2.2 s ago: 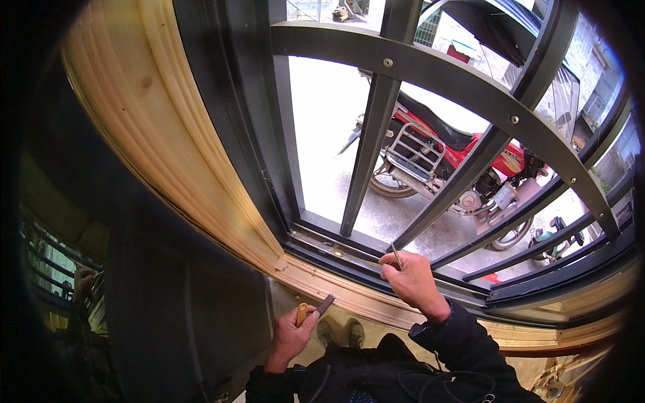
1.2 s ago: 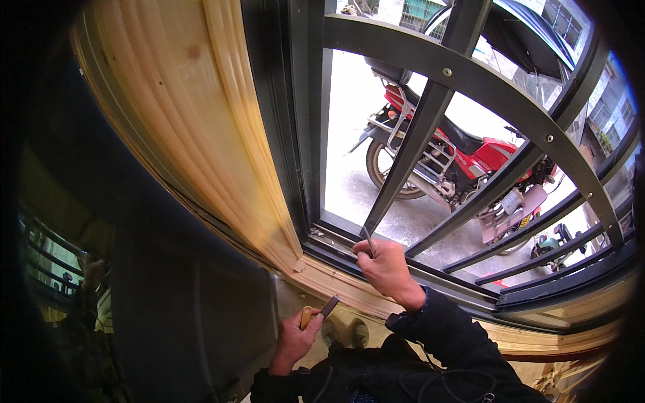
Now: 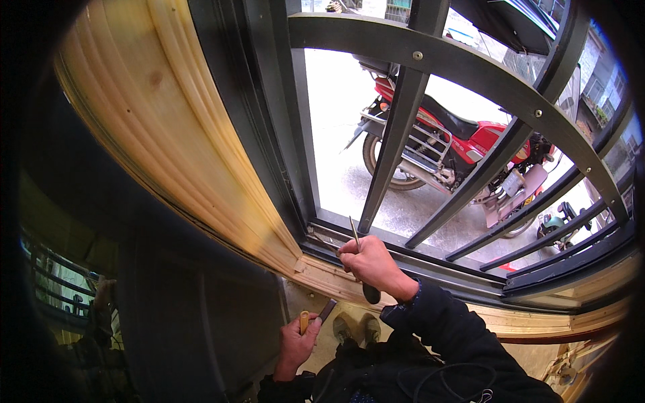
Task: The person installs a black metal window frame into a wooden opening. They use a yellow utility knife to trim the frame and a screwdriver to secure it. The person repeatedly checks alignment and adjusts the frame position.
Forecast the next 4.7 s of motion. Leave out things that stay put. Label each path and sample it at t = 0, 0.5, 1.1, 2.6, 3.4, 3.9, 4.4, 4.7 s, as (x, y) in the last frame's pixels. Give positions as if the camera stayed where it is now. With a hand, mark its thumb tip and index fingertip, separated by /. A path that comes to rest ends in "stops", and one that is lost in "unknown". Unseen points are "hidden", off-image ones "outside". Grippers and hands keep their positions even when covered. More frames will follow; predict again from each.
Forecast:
black-handled screwdriver: (361, 258) (366, 259) (365, 259) (383, 284) (377, 259) (364, 259) (370, 262) (370, 295)
thin wooden swab stick: (330, 245) (333, 245) (335, 245) (336, 269) (343, 251) (335, 246) (338, 249) (331, 277)
right hand: (345, 256)/(339, 261) (346, 254)/(337, 256) (347, 251)/(338, 252) (359, 283)/(352, 280) (364, 258)/(359, 260) (348, 254)/(344, 258) (352, 256)/(346, 259) (357, 289)/(350, 284)

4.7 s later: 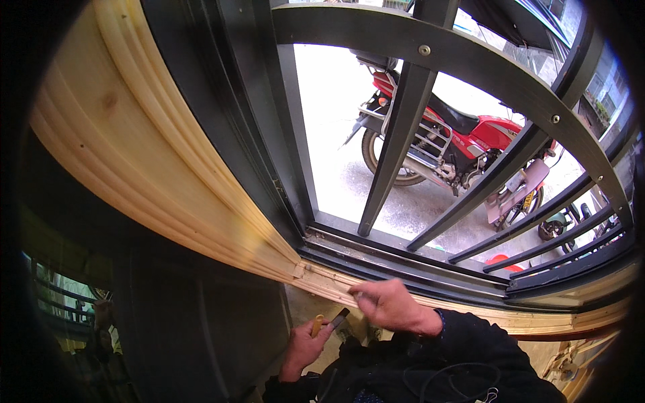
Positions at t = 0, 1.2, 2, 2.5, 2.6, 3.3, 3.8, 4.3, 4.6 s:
black-handled screwdriver: (371, 300) (361, 260) (366, 261) (376, 295) (383, 276) (354, 257) (351, 262) (355, 261) (365, 263)
thin wooden swab stick: (331, 282) (329, 248) (331, 247) (337, 278) (347, 260) (327, 247) (323, 246) (326, 248) (337, 250)
right hand: (358, 295)/(351, 289) (346, 253)/(342, 258) (347, 254)/(339, 259) (360, 291)/(354, 285) (366, 271)/(361, 266) (344, 254)/(337, 260) (338, 253)/(333, 255) (340, 254)/(335, 258) (353, 256)/(349, 259)

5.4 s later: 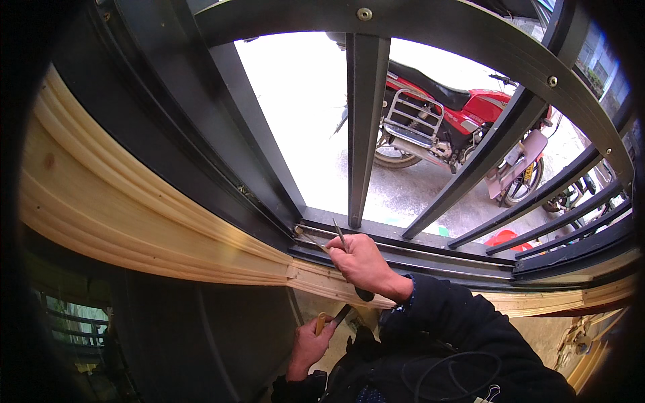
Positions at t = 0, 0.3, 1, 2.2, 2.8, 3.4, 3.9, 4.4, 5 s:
yellow-handled small brush: (319, 324) (319, 326) (331, 328) (278, 337) (351, 324) (416, 325) (353, 273) (358, 252) (305, 243)
flat dark metal chisel: (340, 316) (339, 317) (348, 327) (302, 335) (378, 318) (435, 318) (453, 322) (442, 320) (430, 320)
black-handled screwdriver: (349, 256) (349, 257) (365, 305) (365, 322) (414, 320) (461, 313) (477, 314) (469, 314) (459, 313)
thin wooden swab stick: (316, 243) (317, 243) (331, 287) hidden (370, 299) (425, 308) (443, 306) (428, 299) (418, 303)
left hand: (333, 324)/(332, 323) (333, 325)/(332, 324) (346, 330)/(344, 328) (294, 335)/(299, 327) (369, 324)/(374, 316) (431, 324)/(431, 307) (352, 258)/(353, 264) (362, 253)/(361, 248) (307, 239)/(304, 236)
right hand: (332, 249)/(326, 253) (333, 250)/(329, 254) (357, 304)/(349, 298) (364, 318)/(353, 311) (396, 326)/(378, 317) (440, 314)/(427, 320) (455, 315)/(445, 321) (446, 311)/(436, 320) (432, 313)/(424, 321)

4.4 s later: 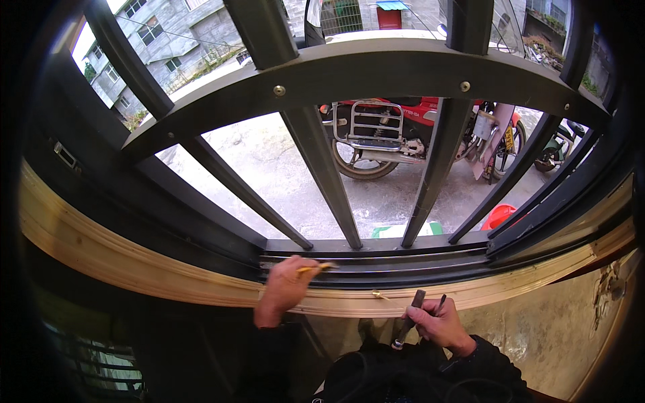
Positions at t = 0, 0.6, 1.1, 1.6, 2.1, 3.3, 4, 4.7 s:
yellow-handled small brush: (312, 269) (268, 269) (289, 309) (333, 322) (331, 324) (346, 319) (347, 318) hidden
flat dark metal chisel: (409, 318) (392, 321) (388, 319) (366, 333) (408, 297) (426, 277) stops
black-handled screwdriver: (438, 308) (423, 310) (419, 307) (391, 318) (424, 304) (458, 266) (451, 266) (447, 266)
thin wooden swab stick: (389, 300) (377, 306) (371, 304) (342, 312) (330, 313) (347, 307) (348, 306) (333, 309)
left hand: (316, 269)/(315, 265) (269, 266)/(266, 264) (296, 298)/(293, 300) (342, 315)/(357, 314) (342, 314)/(351, 322) (360, 312)/(368, 321) (362, 311)/(369, 318) (345, 315)/(350, 312)
right hand: (409, 309)/(404, 319) (392, 314)/(389, 322) (388, 312)/(384, 321) (364, 332)/(362, 337) (408, 305)/(409, 304) (420, 283)/(433, 260) (422, 282)/(432, 259) (328, 322)/(334, 311)

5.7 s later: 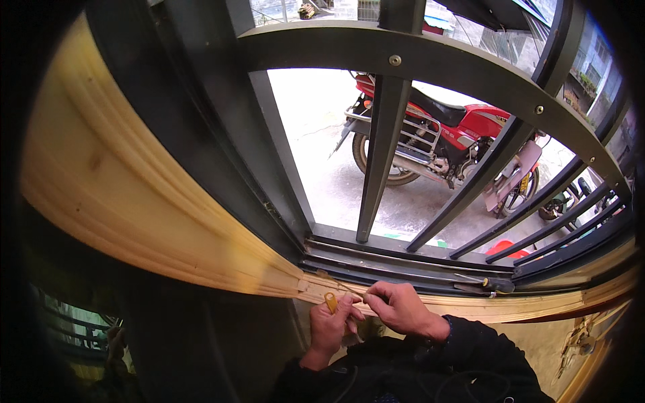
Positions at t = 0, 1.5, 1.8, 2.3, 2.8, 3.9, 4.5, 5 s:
thin wooden swab stick: (345, 286) (327, 255) (332, 255) (320, 256) (321, 257) (336, 242) stops
right hand: (367, 298)/(367, 299) (344, 259)/(344, 267) (348, 257)/(351, 266) (332, 260)/(335, 265) (334, 261)/(335, 267) (351, 249)/(350, 262) (355, 250)/(360, 255) (349, 263)/(355, 261)

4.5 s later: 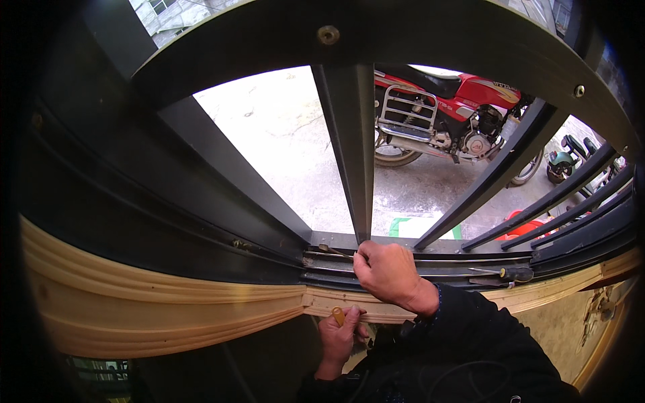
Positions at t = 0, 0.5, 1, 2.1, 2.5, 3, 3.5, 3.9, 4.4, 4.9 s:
thin wooden swab stick: (341, 253) (339, 254) (328, 253) (326, 257) (325, 265) (336, 257) (330, 257) (329, 259) (323, 260) (326, 269)
right hand: (357, 256)/(364, 260) (353, 271)/(358, 268) (344, 258)/(351, 259) (337, 263)/(344, 264) (340, 279)/(347, 279) (351, 275)/(356, 274) (340, 265)/(346, 265) (341, 273)/(346, 272) (332, 270)/(337, 269) (336, 278)/(343, 277)

